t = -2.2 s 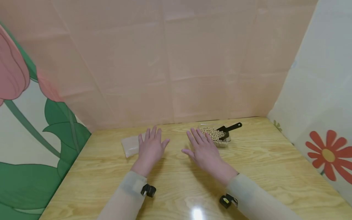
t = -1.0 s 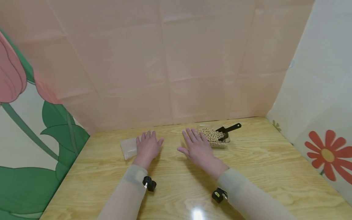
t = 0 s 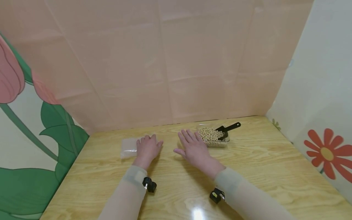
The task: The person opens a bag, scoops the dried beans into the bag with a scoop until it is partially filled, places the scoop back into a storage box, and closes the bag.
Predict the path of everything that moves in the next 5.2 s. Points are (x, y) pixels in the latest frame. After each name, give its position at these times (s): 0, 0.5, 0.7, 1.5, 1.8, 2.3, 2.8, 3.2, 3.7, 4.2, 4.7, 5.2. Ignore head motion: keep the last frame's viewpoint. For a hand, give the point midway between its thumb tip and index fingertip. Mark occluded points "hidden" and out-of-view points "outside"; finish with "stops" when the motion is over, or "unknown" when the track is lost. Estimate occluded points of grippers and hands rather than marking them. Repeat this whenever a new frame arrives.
clear plastic zip bag: (130, 147) (130, 147) (131, 147) (135, 150) (137, 150) (140, 151) (142, 151) (143, 151) (168, 152) (169, 154) (169, 152) (170, 150)
left hand: (165, 139) (163, 145) (162, 147) (165, 143) (168, 143) (170, 142) (173, 143) (175, 144) (174, 145) (176, 146) (174, 144) (173, 143)
right hand: (183, 141) (181, 142) (181, 143) (179, 142) (178, 142) (177, 141) (178, 141) (177, 143) (177, 145) (176, 146) (178, 143) (182, 140)

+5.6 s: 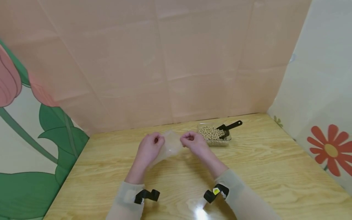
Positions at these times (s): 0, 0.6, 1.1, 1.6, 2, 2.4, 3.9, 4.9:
left hand: (169, 141) (171, 140) (171, 141) (171, 141) (172, 140) (172, 140) (175, 139) (180, 139)
right hand: (187, 140) (189, 135) (205, 132) (217, 138) (221, 139) (231, 130) (238, 127) (245, 127)

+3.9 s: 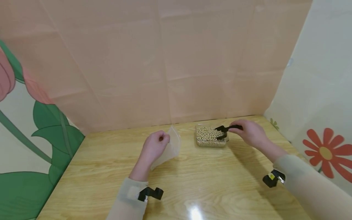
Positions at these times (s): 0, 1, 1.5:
left hand: (173, 140) (179, 139) (181, 139)
right hand: (236, 128) (243, 129) (244, 129)

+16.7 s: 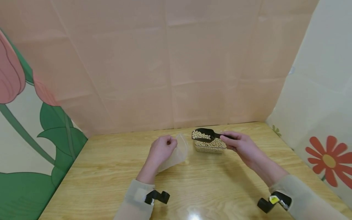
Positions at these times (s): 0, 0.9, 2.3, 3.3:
black plastic scoop: (211, 135) (199, 140) (202, 139) (226, 131)
right hand: (226, 135) (213, 139) (215, 137) (238, 130)

